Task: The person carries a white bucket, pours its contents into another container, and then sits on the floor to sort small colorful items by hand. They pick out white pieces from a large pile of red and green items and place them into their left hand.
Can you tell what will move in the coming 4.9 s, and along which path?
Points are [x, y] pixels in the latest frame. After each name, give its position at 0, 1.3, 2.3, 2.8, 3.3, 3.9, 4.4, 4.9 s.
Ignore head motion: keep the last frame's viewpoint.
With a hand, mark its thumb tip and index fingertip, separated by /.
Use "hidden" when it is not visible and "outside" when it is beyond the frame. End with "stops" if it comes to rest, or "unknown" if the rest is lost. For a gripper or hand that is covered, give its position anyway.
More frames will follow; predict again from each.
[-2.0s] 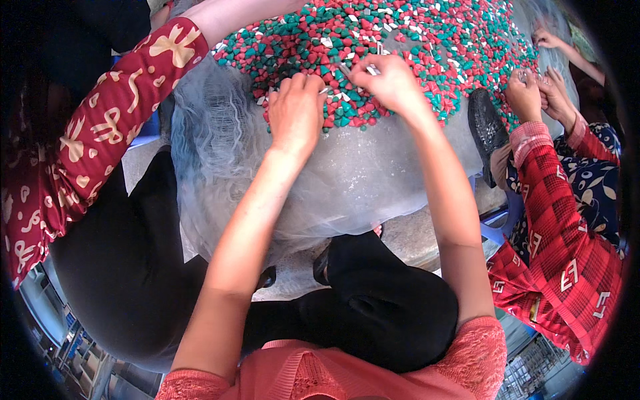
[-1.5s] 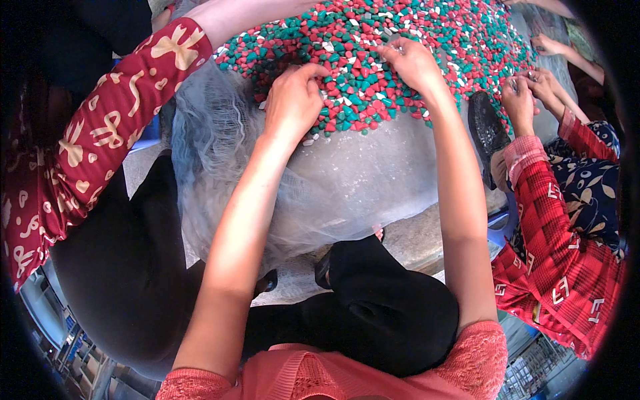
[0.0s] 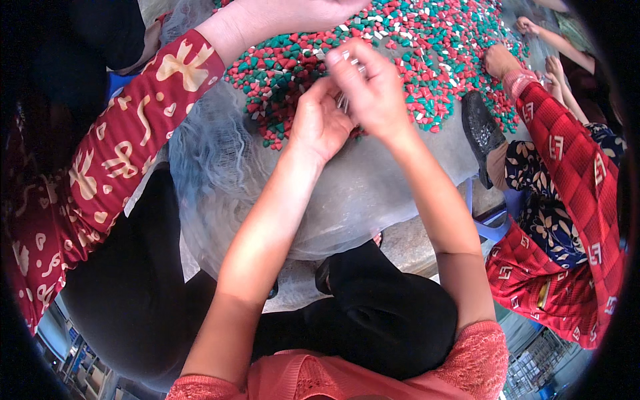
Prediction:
bunch of small silvery-white clips: [346, 96] [331, 107] [347, 116] [310, 137] [312, 140] stops
left hand: [332, 77]/[347, 69] [319, 81]/[343, 73] [335, 87]/[357, 80] [294, 110]/[315, 104] [298, 111]/[319, 106] [303, 111]/[325, 107] stops
right hand: [329, 57]/[333, 67] [433, 63]/[437, 59] [414, 11]/[418, 5] [372, 26]/[371, 17] [399, 35]/[396, 28] [409, 14]/[408, 19] [419, 13]/[408, 19] [375, 41]/[382, 42]

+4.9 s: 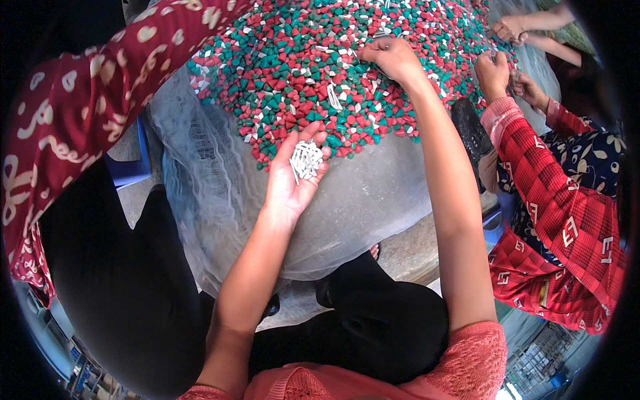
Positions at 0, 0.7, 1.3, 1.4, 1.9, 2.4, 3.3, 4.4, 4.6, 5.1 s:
left hand: [293, 132]/[313, 125] [293, 132]/[313, 125] [290, 134]/[316, 127] [289, 133]/[315, 127] [290, 134]/[314, 127] [293, 133]/[313, 125] [291, 129]/[314, 115] [285, 132]/[301, 124] stops
right hand: [359, 54]/[366, 54] [383, 68]/[383, 64] [400, 73]/[398, 62] [397, 74]/[396, 62] [402, 65]/[403, 53] [401, 64]/[379, 65] [305, 171]/[295, 146] [369, 39]/[370, 33] [362, 38]/[365, 36] [359, 51]/[363, 32]

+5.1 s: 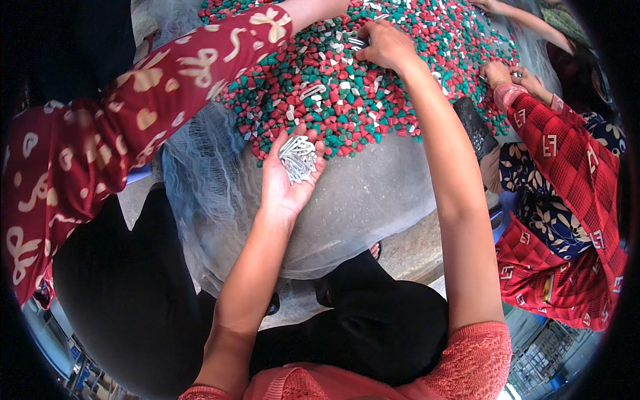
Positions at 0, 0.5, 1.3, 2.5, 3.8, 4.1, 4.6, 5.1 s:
right hand: [361, 53]/[364, 34] [375, 31]/[373, 30] [369, 37]/[372, 35] [316, 92]/[320, 82] [371, 54]/[356, 36] [388, 72]/[372, 56] [346, 89]/[362, 84] [367, 80]/[364, 79]

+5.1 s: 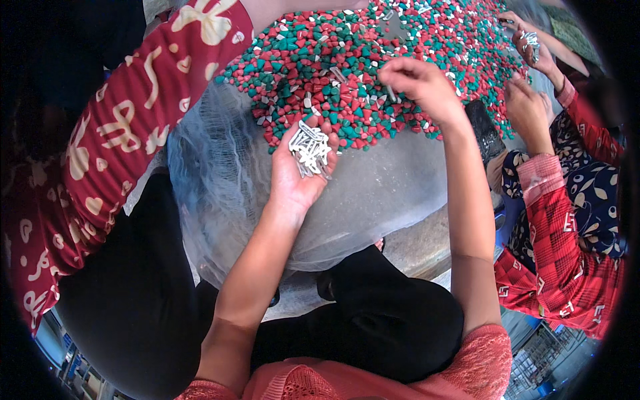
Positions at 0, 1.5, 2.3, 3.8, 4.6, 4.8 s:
right hand: [385, 75]/[383, 73] [338, 61]/[338, 55] [368, 82]/[364, 77] [401, 31]/[411, 14] [390, 47]/[384, 41] [422, 41]/[417, 35]

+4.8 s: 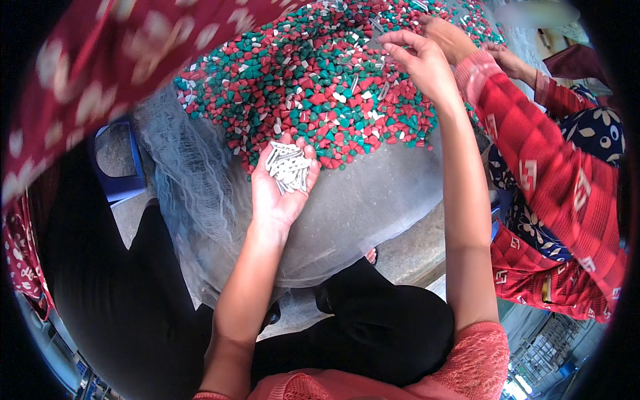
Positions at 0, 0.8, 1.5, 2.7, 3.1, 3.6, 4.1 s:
right hand: [384, 49]/[379, 44] [392, 54]/[401, 58] [402, 74]/[405, 83] [299, 164]/[292, 146] [341, 100]/[344, 93] [301, 85]/[305, 59] [352, 45]/[351, 36]

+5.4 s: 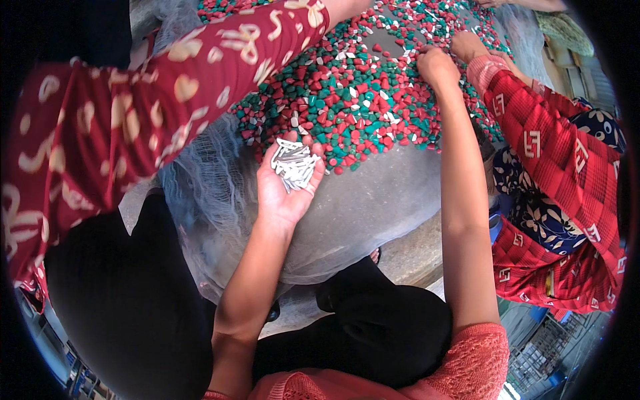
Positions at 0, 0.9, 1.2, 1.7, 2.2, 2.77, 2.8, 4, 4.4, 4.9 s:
left hand: [277, 143]/[291, 131] [281, 145]/[295, 132] [278, 143]/[295, 134] [289, 135]/[311, 121] [284, 143]/[301, 132] [282, 149]/[297, 137] stops
right hand: [419, 52]/[422, 46] [381, 53]/[388, 44] [408, 32]/[401, 31] [308, 180]/[298, 164] [356, 26]/[354, 18] [356, 45]/[357, 37] [359, 44]/[360, 37] [297, 94]/[297, 75] [432, 71]/[426, 62] [428, 73]/[419, 64]

